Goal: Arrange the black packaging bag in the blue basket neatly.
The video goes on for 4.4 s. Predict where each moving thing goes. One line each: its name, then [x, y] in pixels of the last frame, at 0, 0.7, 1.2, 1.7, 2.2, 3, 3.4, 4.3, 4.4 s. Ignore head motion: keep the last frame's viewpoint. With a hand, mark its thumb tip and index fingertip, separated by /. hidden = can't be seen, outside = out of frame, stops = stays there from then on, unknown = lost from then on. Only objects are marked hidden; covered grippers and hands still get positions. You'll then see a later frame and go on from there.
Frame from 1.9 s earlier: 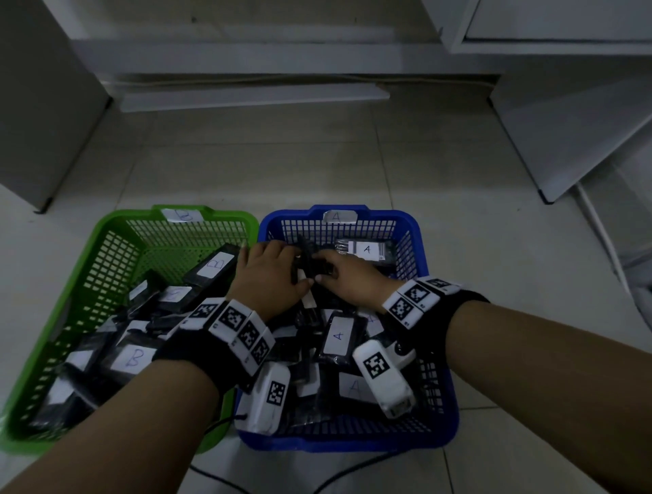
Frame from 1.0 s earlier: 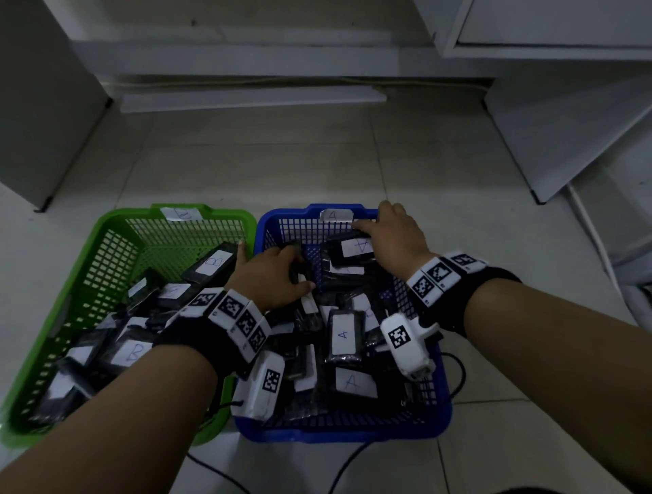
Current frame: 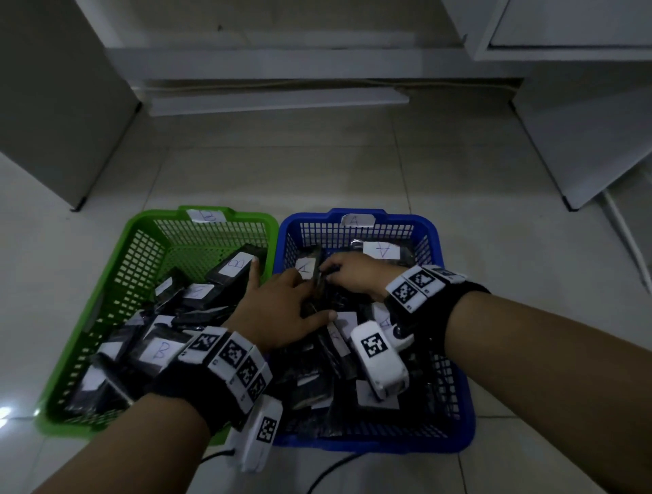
black packet with white A label: [382, 252] [382, 252] [382, 252] [382, 252] [382, 252] [379, 264] [384, 244] [368, 265] [377, 263]
black packet with white A label: [308, 267] [308, 267] [308, 267] [308, 267] [313, 258] [322, 244] [326, 246] [334, 259] [333, 261]
black packet with white A label: [345, 331] [345, 331] [345, 331] [341, 338] [305, 266] hidden hidden hidden hidden
left hand: [336, 311]/[313, 299] [330, 303]/[316, 301] [302, 299]/[315, 291] [320, 311]/[307, 305] [314, 323]/[313, 296] [317, 265]/[316, 247] [316, 270]/[316, 238] [318, 284]/[320, 262] [319, 289]/[323, 264]
right hand: [328, 276]/[322, 272] [327, 278]/[327, 271] [340, 297]/[338, 291] [332, 307]/[340, 309] [321, 265]/[327, 242] [385, 263]/[382, 244] [400, 247]/[393, 230] [372, 290]/[378, 277] [369, 292]/[377, 280]

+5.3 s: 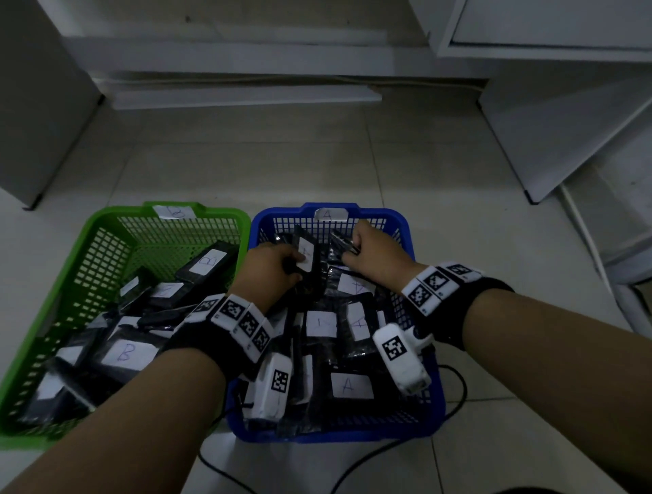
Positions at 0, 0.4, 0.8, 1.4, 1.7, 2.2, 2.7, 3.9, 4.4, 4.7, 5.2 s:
black packet with white A label: [345, 245] [367, 248] [367, 248] [367, 248] [367, 248] [367, 248] [346, 247] [350, 254] stops
black packet with white A label: [305, 253] [282, 238] [282, 241] [287, 245] [286, 245] [284, 246] [290, 244] [285, 258] stops
black packet with white A label: [352, 284] [352, 284] [352, 284] [352, 284] [352, 284] [352, 284] [352, 284] [347, 298] [334, 306] [345, 264] [356, 271]
black packet with white A label: hidden hidden hidden hidden hidden hidden hidden [344, 282] [344, 282] [344, 282] [365, 309]
left hand: [299, 277]/[301, 257] [273, 263]/[277, 245] [274, 268]/[278, 252] [281, 272]/[284, 255] [279, 274]/[281, 255] [277, 271]/[279, 254] [282, 270]/[286, 255] [310, 324]/[297, 308] [315, 337]/[313, 312] [314, 335]/[320, 302] [321, 340]/[319, 299]
right hand: [345, 254]/[357, 245] [311, 249]/[303, 261] [306, 260]/[324, 252] [311, 285]/[307, 239] [311, 285]/[310, 239] [314, 284]/[304, 238] [365, 267]/[350, 248] [345, 317]/[361, 298] [339, 321]/[359, 283] [365, 264]/[352, 248] [385, 305]/[385, 304]

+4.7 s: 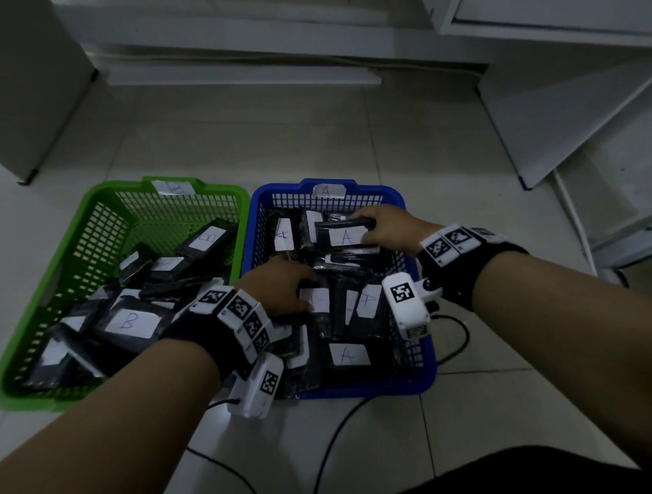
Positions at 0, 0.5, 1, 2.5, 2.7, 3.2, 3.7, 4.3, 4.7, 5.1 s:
black packet with white A label: [344, 263] [362, 283] hidden hidden hidden [341, 262] [347, 273] [350, 261] stops
black packet with white A label: [348, 354] [348, 354] [346, 290] [339, 281] [341, 282] [344, 290] [354, 293] stops
left hand: [312, 308]/[318, 279] [319, 314]/[317, 276] [317, 323]/[314, 292] [312, 309]/[319, 284] [312, 312]/[317, 286] [315, 316]/[319, 288] [319, 311]/[319, 282] [318, 303]/[331, 280] [321, 313]/[333, 284] [328, 325]/[325, 295]
right hand: [362, 241]/[350, 226] [382, 281]/[381, 281] [344, 313]/[375, 274] [347, 299]/[335, 271] [347, 302]/[335, 270] [352, 307]/[343, 266] [355, 284]/[357, 267] [365, 256]/[354, 243] [364, 263]/[350, 246] [371, 364]/[371, 319]

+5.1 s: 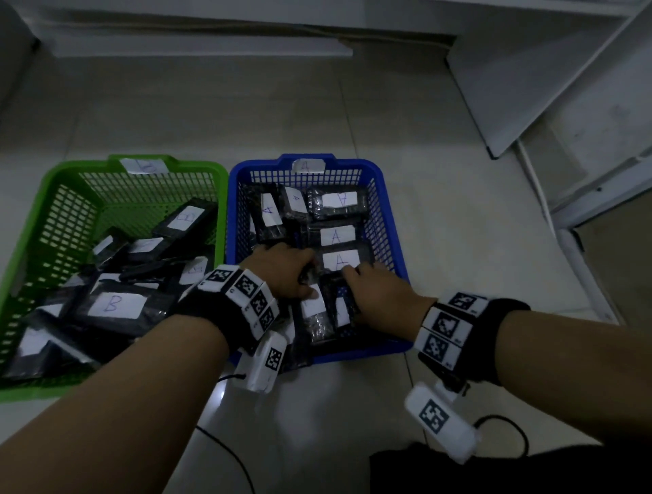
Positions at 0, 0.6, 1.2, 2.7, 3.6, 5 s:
black packet with stroke-marked label: [315, 308] [310, 302] [296, 286] [279, 237] [272, 233] [241, 225]
small black packet with A label: [343, 309] [342, 265] [338, 246] [343, 244] stops
long black packet with A label: [292, 338] [292, 338] [292, 338] [292, 338] [292, 338] [271, 266]
left hand: [315, 294]/[310, 267] [311, 307]/[307, 276] [295, 288]/[300, 256] [263, 221]/[267, 212] [254, 224]/[259, 212] [217, 226]/[217, 216]
right hand: [358, 327]/[355, 286] [354, 285]/[357, 271] [350, 258]/[337, 246] [349, 323]/[327, 290] [320, 275]/[314, 280] [301, 263]/[295, 249]

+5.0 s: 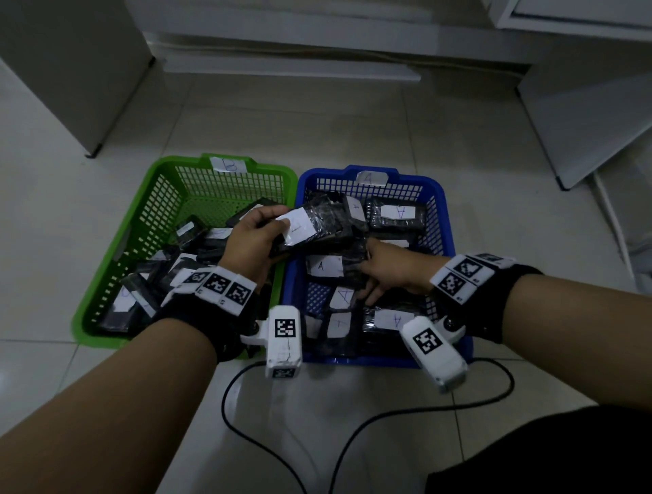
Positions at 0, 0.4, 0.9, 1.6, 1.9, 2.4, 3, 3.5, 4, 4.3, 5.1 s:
black packet with stroke-marked label: [309, 224] [310, 225] [309, 225] [318, 224] [314, 221] [311, 224] [293, 219] [300, 222] [306, 232] [305, 232] [303, 226]
long black packet with A label: [330, 266] [330, 276] [325, 281] [315, 294] stops
black packet with white A label: [342, 299] [342, 299] [342, 299] [365, 324] [381, 275] [333, 281] [325, 271] [320, 277] [325, 279] [315, 276] [344, 268]
left hand: [287, 223]/[289, 214] [289, 223]/[289, 213] [286, 222]/[288, 213] [297, 222]/[298, 213] [292, 218]/[292, 210] [289, 222]/[289, 214] [270, 218]/[269, 208] [279, 220]/[279, 211] [285, 229]/[285, 219] [284, 229]/[284, 220] [282, 224]/[283, 216]
right hand: [356, 268]/[352, 255] [352, 284]/[360, 287] [331, 278]/[340, 256] [375, 331]/[379, 324] [385, 264]/[398, 275] [340, 293]/[346, 259] [331, 287]/[341, 271] [324, 289]/[333, 285] [330, 292]/[346, 291] [318, 301]/[327, 301] [348, 280]/[358, 287]

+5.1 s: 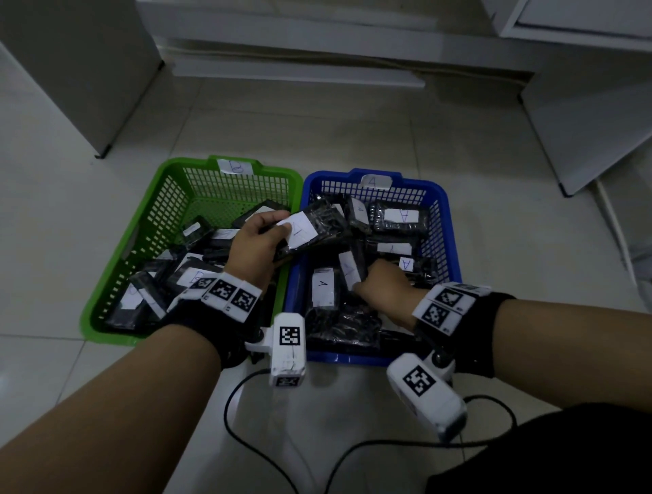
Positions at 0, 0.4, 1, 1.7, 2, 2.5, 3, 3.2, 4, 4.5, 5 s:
black packet with stroke-marked label: [309, 228] [310, 225] [309, 228] [305, 223] [302, 224] [300, 225] [302, 230] [304, 233] [317, 234] [318, 239] [325, 239]
black packet with white A label: [350, 269] [366, 258] [351, 276] [330, 278] [332, 272] [335, 270] [350, 288] hidden hidden hidden [354, 289]
shiny black packet with A label: [344, 328] [344, 328] [344, 328] [344, 328] [344, 328] [344, 328] [344, 328] [326, 333] [341, 329] [330, 324] [330, 324]
left hand: [288, 226]/[289, 218] [288, 222]/[289, 214] [289, 226]/[289, 219] [281, 221]/[281, 214] [279, 221]/[279, 213] [278, 222]/[276, 215] [281, 228]/[280, 220] [283, 231]/[283, 222] [294, 229]/[296, 221] [297, 235]/[298, 227] [302, 233]/[305, 224]
right hand: [352, 282]/[361, 288] [362, 278]/[380, 275] [354, 291]/[367, 289] [337, 288]/[348, 283] [340, 276]/[343, 272] [350, 266]/[360, 256] [338, 271]/[328, 264] [339, 329]/[347, 307] [352, 340]/[339, 320] [352, 315]/[345, 303] [382, 354]/[375, 347]

